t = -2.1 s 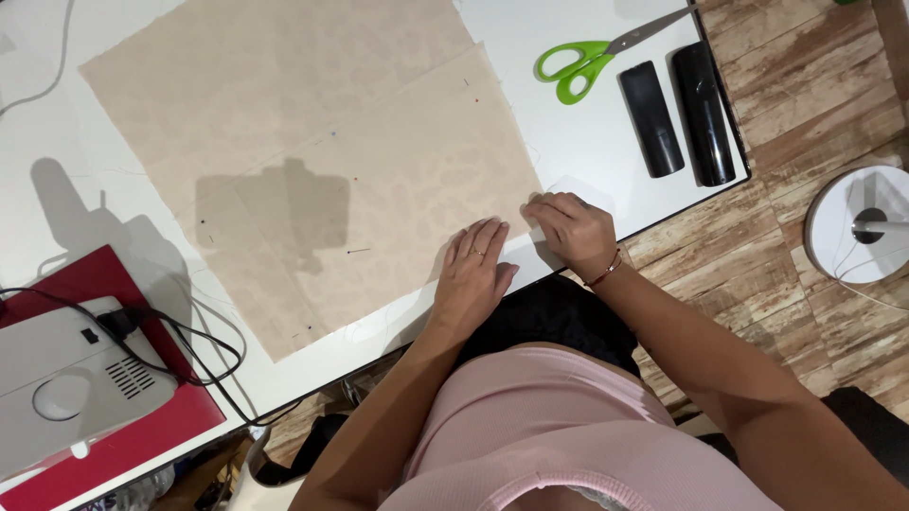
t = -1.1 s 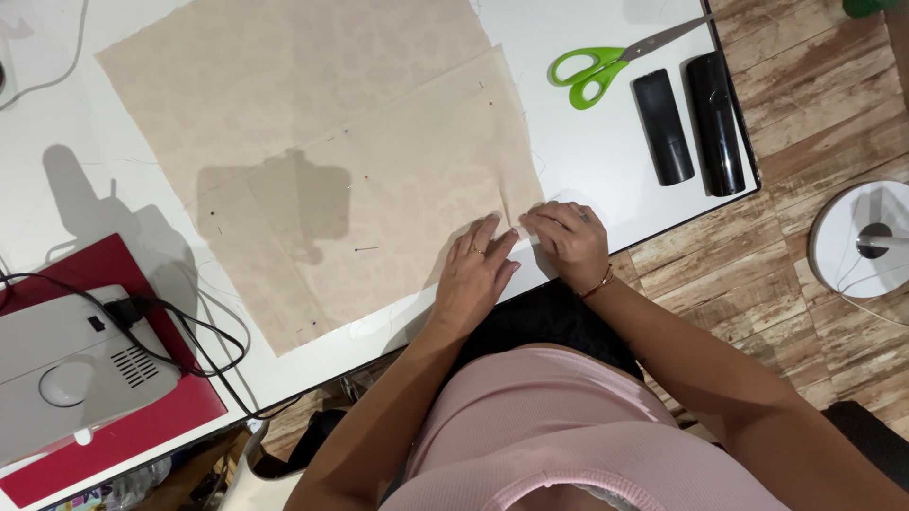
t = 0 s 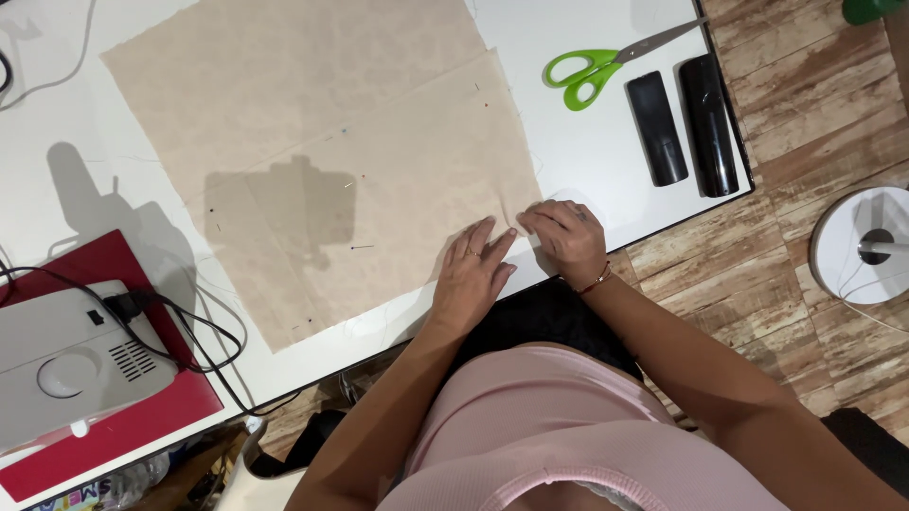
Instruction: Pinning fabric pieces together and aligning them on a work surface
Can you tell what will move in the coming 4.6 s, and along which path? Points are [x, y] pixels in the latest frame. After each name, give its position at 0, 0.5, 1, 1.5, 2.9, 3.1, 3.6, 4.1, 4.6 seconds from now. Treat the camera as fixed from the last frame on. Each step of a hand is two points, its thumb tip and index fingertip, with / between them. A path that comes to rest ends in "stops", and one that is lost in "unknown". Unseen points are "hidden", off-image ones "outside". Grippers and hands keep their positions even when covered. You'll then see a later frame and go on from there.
sewing pin: [516, 220] [517, 217] [514, 220] [529, 234] [529, 234] [529, 234] [529, 234] hidden hidden
sewing pin: hidden hidden hidden hidden [373, 258] [375, 259] [321, 111] [168, 54] [167, 54]
left hand: [513, 268]/[514, 232] [512, 269]/[513, 233] [512, 267]/[513, 233] [507, 283]/[511, 242] [248, 320]/[201, 283] [290, 271]/[270, 232] [214, 104]/[199, 74] [187, 80]/[154, 52] [186, 80]/[168, 62]
right hand: [529, 216]/[524, 224] [529, 212]/[524, 217] [525, 215]/[519, 217] [534, 233]/[531, 222] [380, 263]/[377, 255] [378, 264]/[378, 259] [319, 115]/[314, 104] [169, 50]/[173, 46] [173, 52]/[175, 50]

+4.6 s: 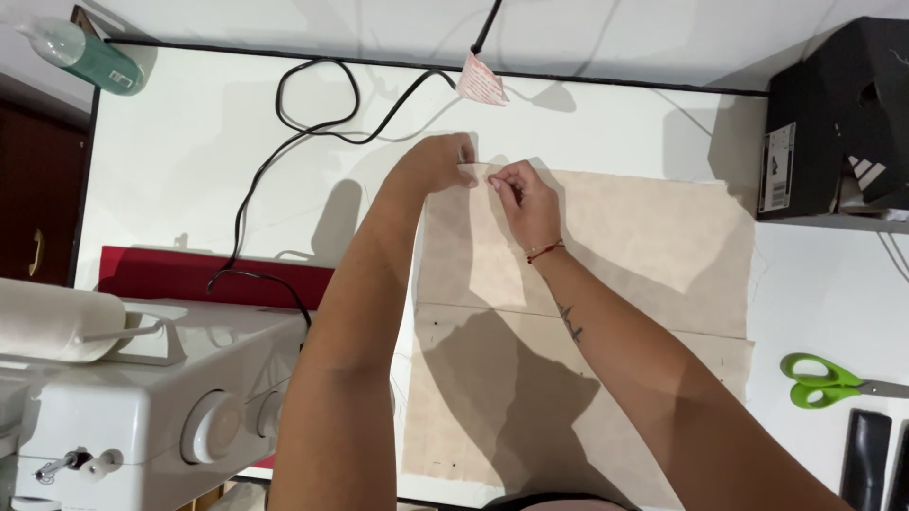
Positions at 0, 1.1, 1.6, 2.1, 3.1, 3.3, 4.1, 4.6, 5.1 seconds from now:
pinned beige fabric panel: [575, 326] [573, 321] [574, 319] [554, 332] stops
sewing pin: [489, 177] [487, 184] [487, 185] [463, 181] stops
sewing pin: hidden hidden hidden hidden hidden outside outside [722, 304] [713, 239]
left hand: [472, 187]/[466, 166] [465, 187]/[469, 175] [473, 187]/[476, 176] [437, 168]/[441, 138] [439, 359]/[409, 318] [412, 359]/[379, 322] [462, 358]/[440, 319] [522, 327]/[524, 294] [670, 216]/[690, 197]
right hand: [495, 180]/[498, 179] [493, 187]/[493, 182] [490, 189]/[490, 184] [496, 195]/[481, 179] outside outside outside [721, 312]/[733, 304] [723, 237]/[723, 233]

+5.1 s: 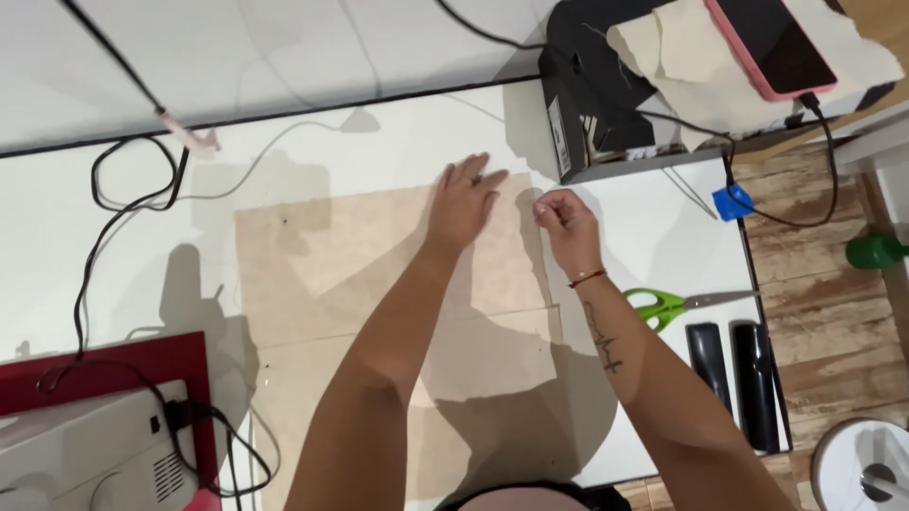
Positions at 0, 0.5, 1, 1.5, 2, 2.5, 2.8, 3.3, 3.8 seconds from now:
pinned beige fabric panel: [405, 334] [404, 329] [398, 319] [409, 321] [411, 314] [411, 314] [407, 317] [408, 320] [405, 351]
sewing pin: [537, 209] [506, 196] [500, 192] [505, 193] [504, 193] [491, 195] [493, 190] [495, 181] hidden
left hand: [495, 198]/[506, 178] [484, 190]/[478, 178] [489, 187]/[490, 184] [492, 191]/[492, 184] [486, 191]/[487, 182] [485, 195]/[484, 193] [462, 188]/[471, 162] [320, 426]/[272, 398] [290, 455]/[281, 432]
right hand: [539, 205]/[539, 202] [513, 194]/[513, 193] [508, 194]/[508, 191] [506, 196]/[508, 191] [509, 190]/[509, 186] [502, 199]/[499, 189] [531, 201]/[522, 171] [571, 394]/[584, 356] [547, 437]/[568, 447]

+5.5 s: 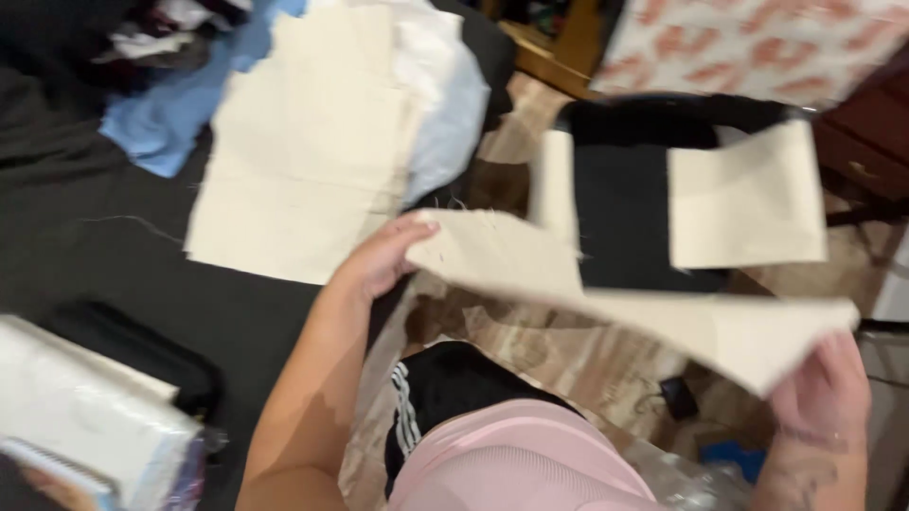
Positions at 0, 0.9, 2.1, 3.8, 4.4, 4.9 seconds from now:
pinned beige fabric panel: [625, 305] [328, 197] [280, 208] stops
orange leaf-print fabric: [746, 50] hidden outside outside outside outside
left hand: [440, 230]/[449, 227] [191, 242]/[172, 237] [599, 89]/[590, 79] outside outside outside
right hand: [821, 341]/[809, 314] [380, 270]/[394, 271] [727, 213]/[721, 210] outside outside outside

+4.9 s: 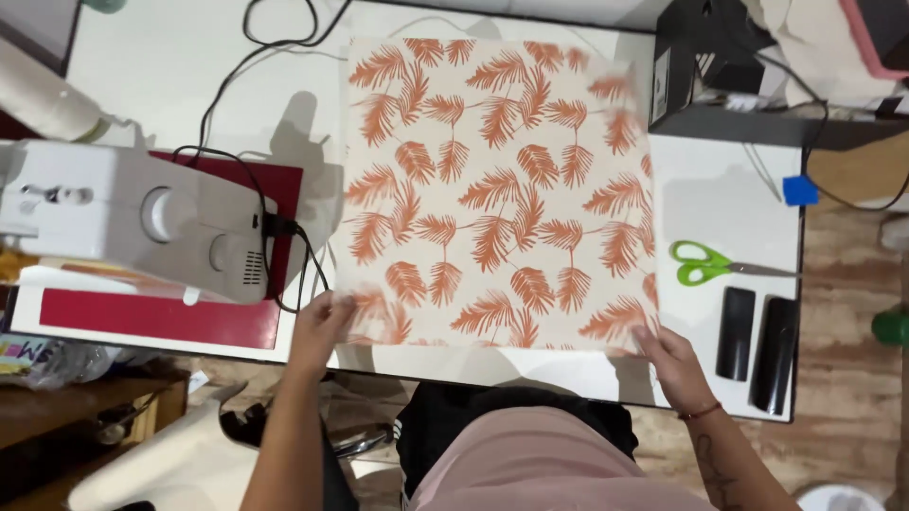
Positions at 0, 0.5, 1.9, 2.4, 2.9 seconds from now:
left hand: [347, 300]/[348, 304] [364, 295]/[344, 281] outside unknown
right hand: [640, 330]/[633, 336] [619, 332]/[629, 353] [565, 381]/[555, 380] [591, 323]/[590, 311] [258, 447]/[261, 439]

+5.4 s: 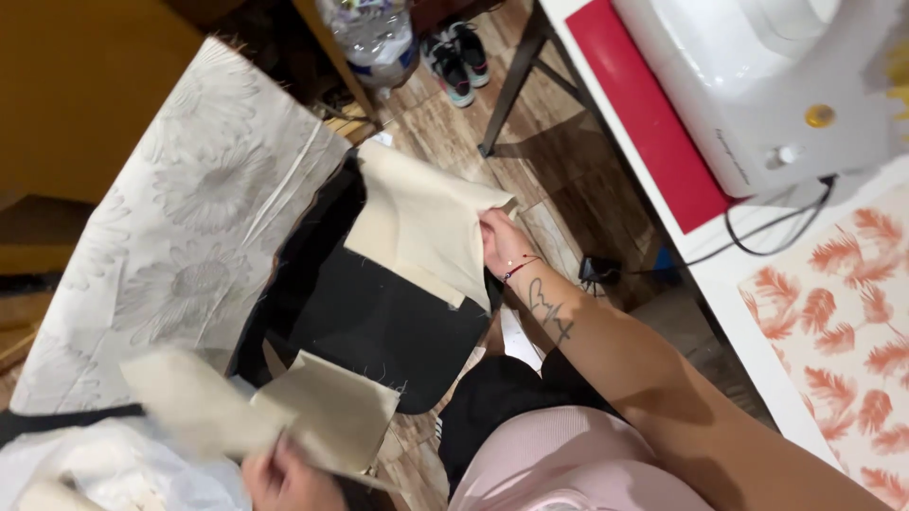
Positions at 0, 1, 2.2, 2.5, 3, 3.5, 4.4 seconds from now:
plain cream fabric piece: [213, 409] [755, 297] outside outside outside outside [895, 289]
left hand: [285, 429]/[274, 440] outside outside [904, 219]/outside [893, 191]/[875, 166] outside/[904, 189] [876, 198]/[858, 193]
right hand: [475, 214]/[478, 209] outside outside outside outside outside outside

